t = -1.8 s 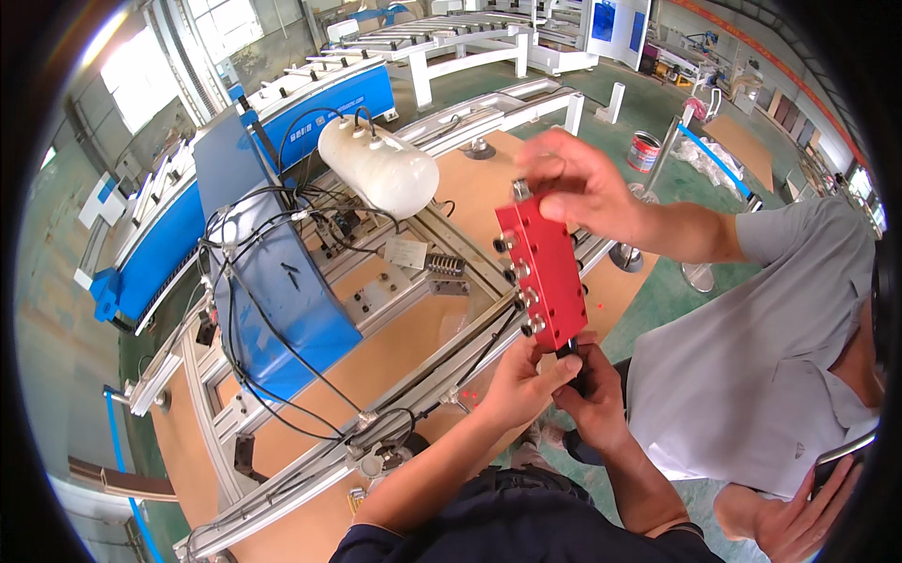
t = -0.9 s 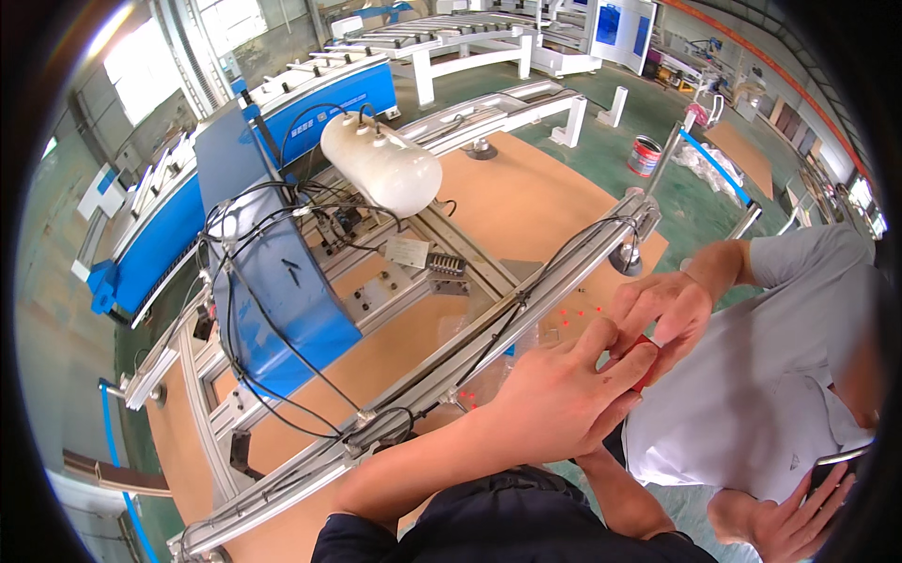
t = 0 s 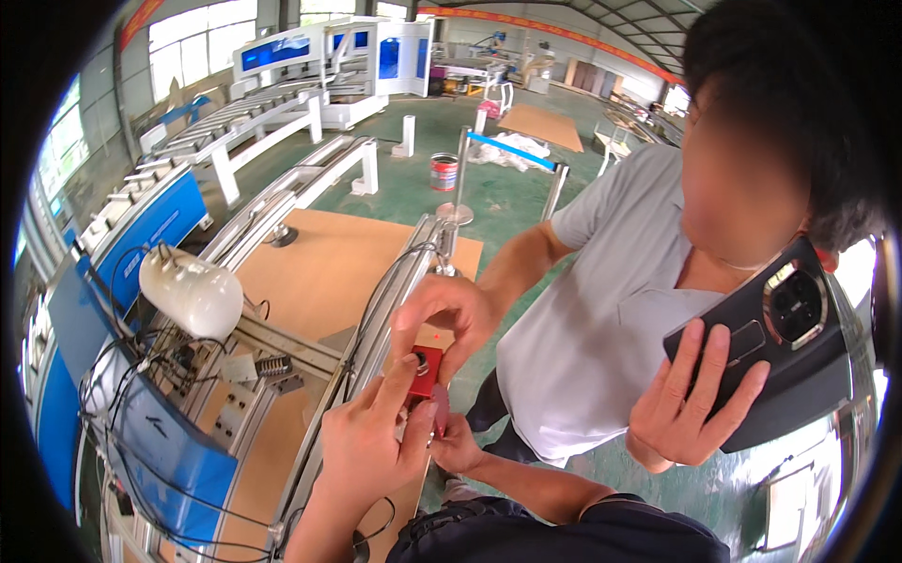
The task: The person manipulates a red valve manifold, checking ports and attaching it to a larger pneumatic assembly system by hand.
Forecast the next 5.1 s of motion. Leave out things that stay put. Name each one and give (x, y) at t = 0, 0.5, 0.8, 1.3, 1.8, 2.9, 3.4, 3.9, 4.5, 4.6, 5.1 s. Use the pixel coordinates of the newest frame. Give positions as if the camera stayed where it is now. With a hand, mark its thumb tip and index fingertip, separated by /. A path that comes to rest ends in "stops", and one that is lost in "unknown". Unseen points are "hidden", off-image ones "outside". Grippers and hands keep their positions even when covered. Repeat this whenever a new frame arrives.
red valve manifold: (427, 383) (435, 388) (445, 400) (436, 404) (431, 399) (422, 391) (401, 399) (391, 405) (393, 402) (397, 402) (404, 399)
left hand: (426, 409)/(408, 360) (428, 420)/(415, 375) (442, 429)/(425, 379) (442, 456)/(407, 391) (433, 457)/(399, 401) (412, 439)/(395, 448) (387, 435)/(371, 453) (377, 432)/(364, 446) (376, 432)/(366, 440) (379, 433)/(368, 444) (385, 433)/(371, 445)

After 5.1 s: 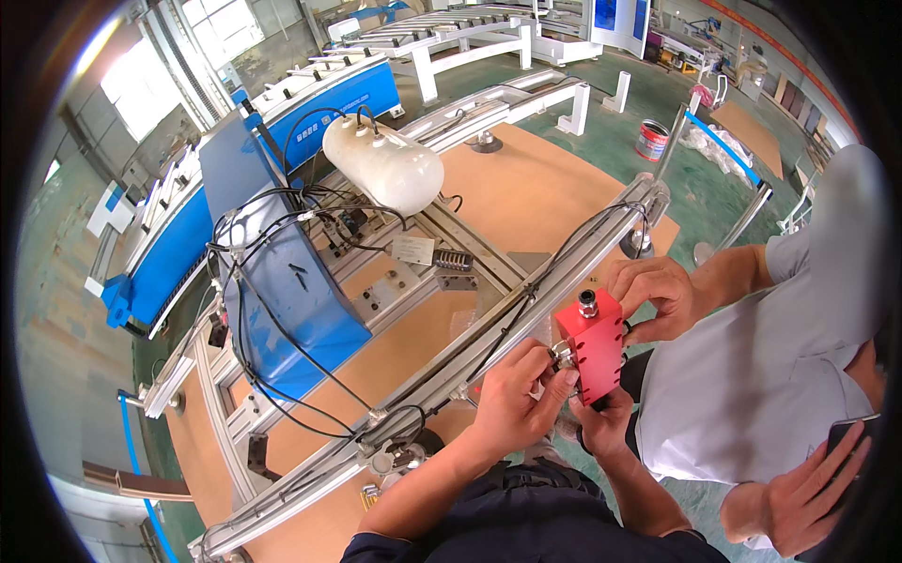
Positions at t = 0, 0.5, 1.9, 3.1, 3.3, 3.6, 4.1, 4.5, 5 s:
left hand: (572, 373)/(550, 379) (577, 374)/(558, 379) (565, 359)/(552, 354) (573, 373)/(563, 353) (573, 382)/(556, 366) (567, 386)/(551, 378) (573, 392)/(545, 389) (582, 395)/(559, 387) (581, 395)/(565, 379)

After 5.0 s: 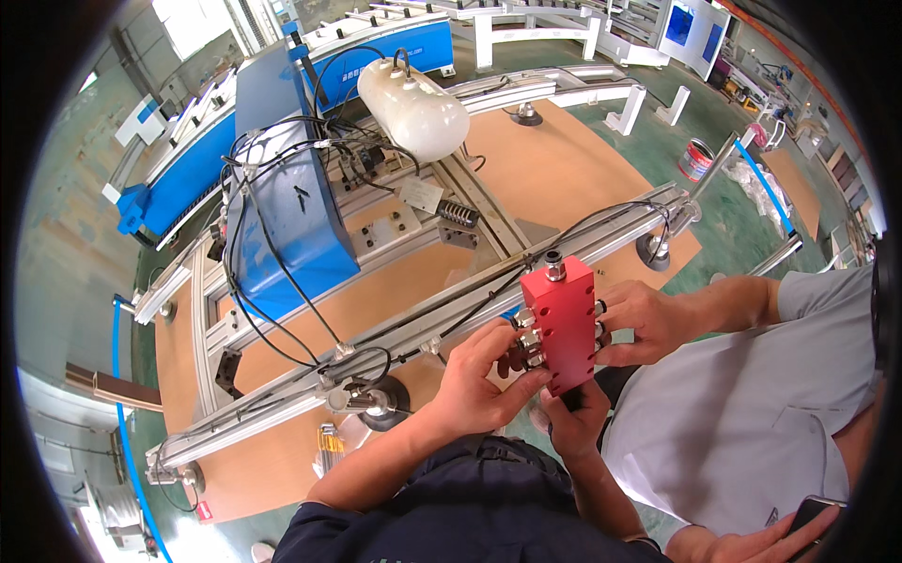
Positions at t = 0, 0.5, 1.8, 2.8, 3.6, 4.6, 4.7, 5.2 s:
red valve manifold: (565, 324) (566, 319) (560, 321) (586, 304) (589, 310) (564, 309) (565, 309) (550, 310)
left hand: (547, 374)/(533, 351) (546, 365)/(529, 352) (546, 356)/(524, 355) (587, 338)/(560, 336) (569, 341)/(559, 331) (533, 323)/(526, 274) (533, 324)/(528, 275) (523, 326)/(520, 285)

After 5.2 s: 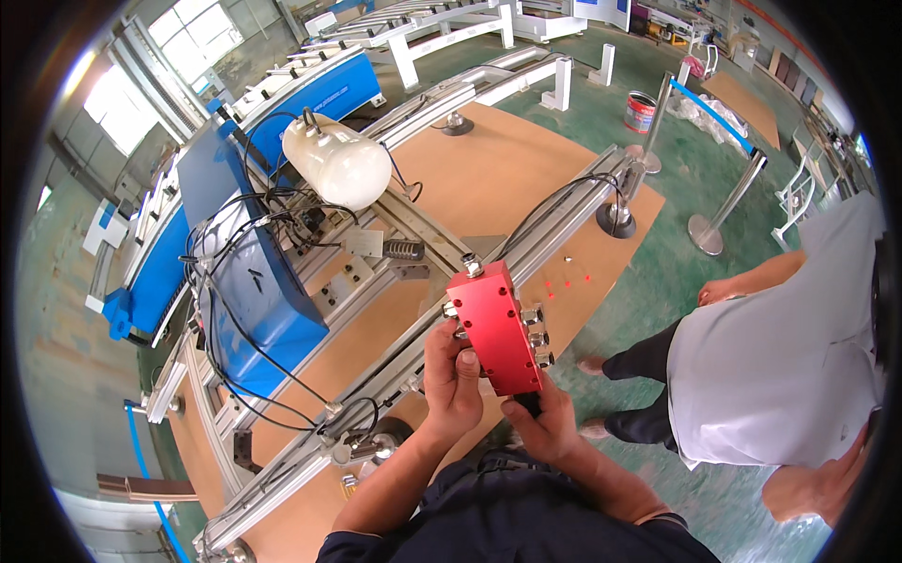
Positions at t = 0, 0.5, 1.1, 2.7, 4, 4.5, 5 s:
red valve manifold: (498, 329) (481, 345) (480, 375) (474, 402) (469, 395) (438, 408) (407, 406)
left hand: (470, 355)/(456, 316) (450, 344)/(469, 317) (469, 366)/(473, 349) (473, 403)/(468, 376) (465, 393)/(464, 375) (434, 405)/(429, 390) (395, 397)/(401, 390)
right hand: (507, 404)/(514, 378) (501, 417)/(509, 398) (517, 352)/(519, 341) (505, 381)/(510, 378) (495, 379)/(498, 373) (544, 319)/(550, 317) (551, 322)/(555, 322)

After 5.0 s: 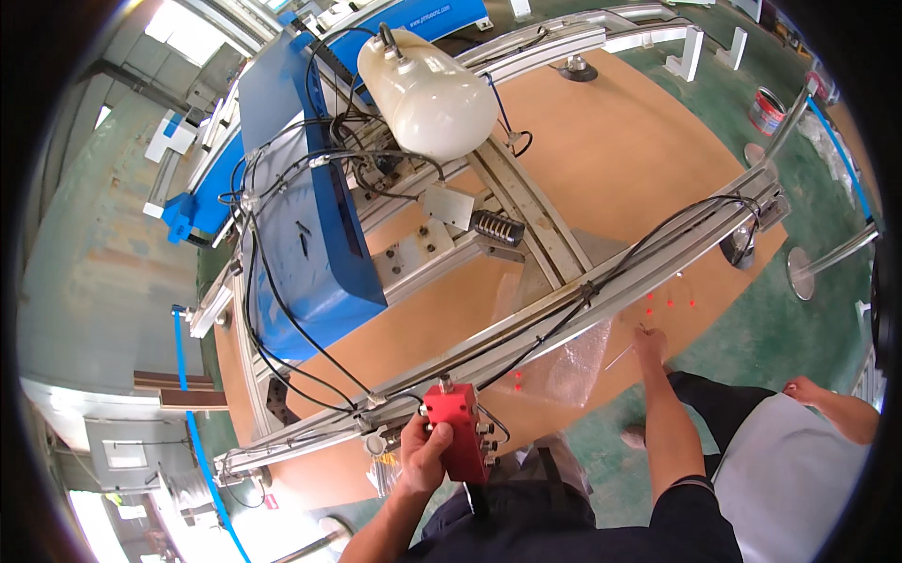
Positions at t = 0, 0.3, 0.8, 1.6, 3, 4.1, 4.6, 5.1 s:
red valve manifold: (457, 432) (462, 429) (443, 477) (435, 490) (426, 470) (421, 433) (434, 441) (420, 446)
silver hex key: (623, 352) (604, 402) (350, 545) (421, 541) (393, 526) (428, 464) outside (514, 523)
left hand: (445, 424)/(455, 407) (442, 411)/(467, 396) (423, 456)/(456, 443) (426, 492)/(439, 458) (423, 470)/(428, 441) (409, 420)/(421, 412) (421, 426)/(435, 416) (405, 432)/(422, 421)
right hand: (637, 333)/(641, 332) (625, 367)/(626, 358) (471, 487)/(459, 488) (477, 497)/(482, 494) (452, 473)/(454, 467) (498, 456)/(495, 434) (564, 548)/(560, 552) (604, 499)/(589, 487)

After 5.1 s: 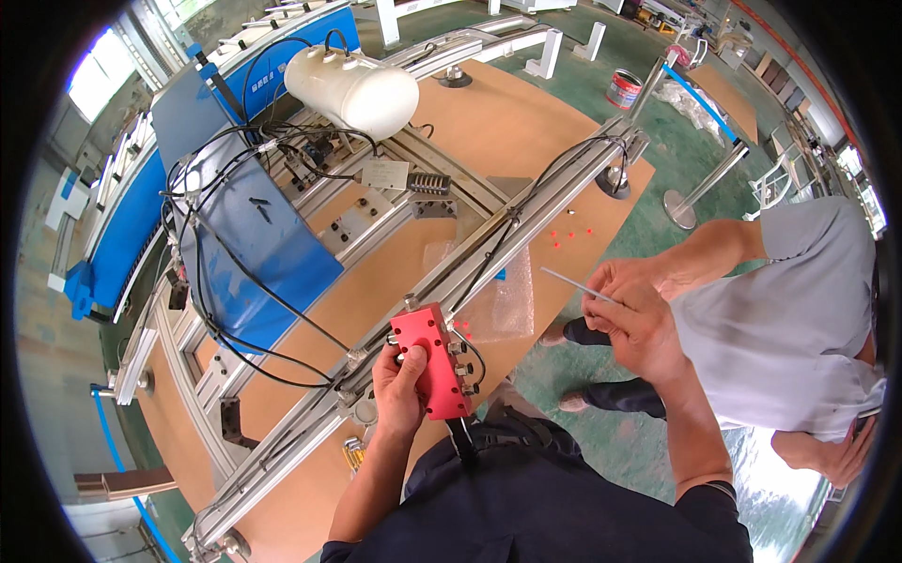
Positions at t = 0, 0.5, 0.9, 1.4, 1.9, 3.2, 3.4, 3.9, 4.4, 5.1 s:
red valve manifold: (430, 362) (412, 362) (402, 367) (406, 366) (409, 366) (426, 347) (426, 358) (472, 368) (438, 362) (423, 355)
silver hex key: (581, 287) (560, 324) (509, 321) (490, 321) hidden hidden hidden hidden hidden hidden
left hand: (414, 348)/(422, 338) (394, 349)/(402, 340) (379, 358)/(390, 347) (375, 363)/(406, 342) (388, 375)/(418, 349) (443, 377)/(418, 345) (446, 382)/(424, 347) (478, 410)/(421, 357) (409, 387)/(472, 368) (386, 375)/(473, 350)
right hand: (610, 320)/(596, 305) (570, 351)/(571, 340) (511, 334)/(510, 332) (496, 328)/(493, 316) (527, 349)/(522, 342) (434, 368)/(455, 357) (453, 354)/(468, 357) (501, 371)/(498, 376) (503, 358)/(501, 355) (493, 369)/(490, 363)

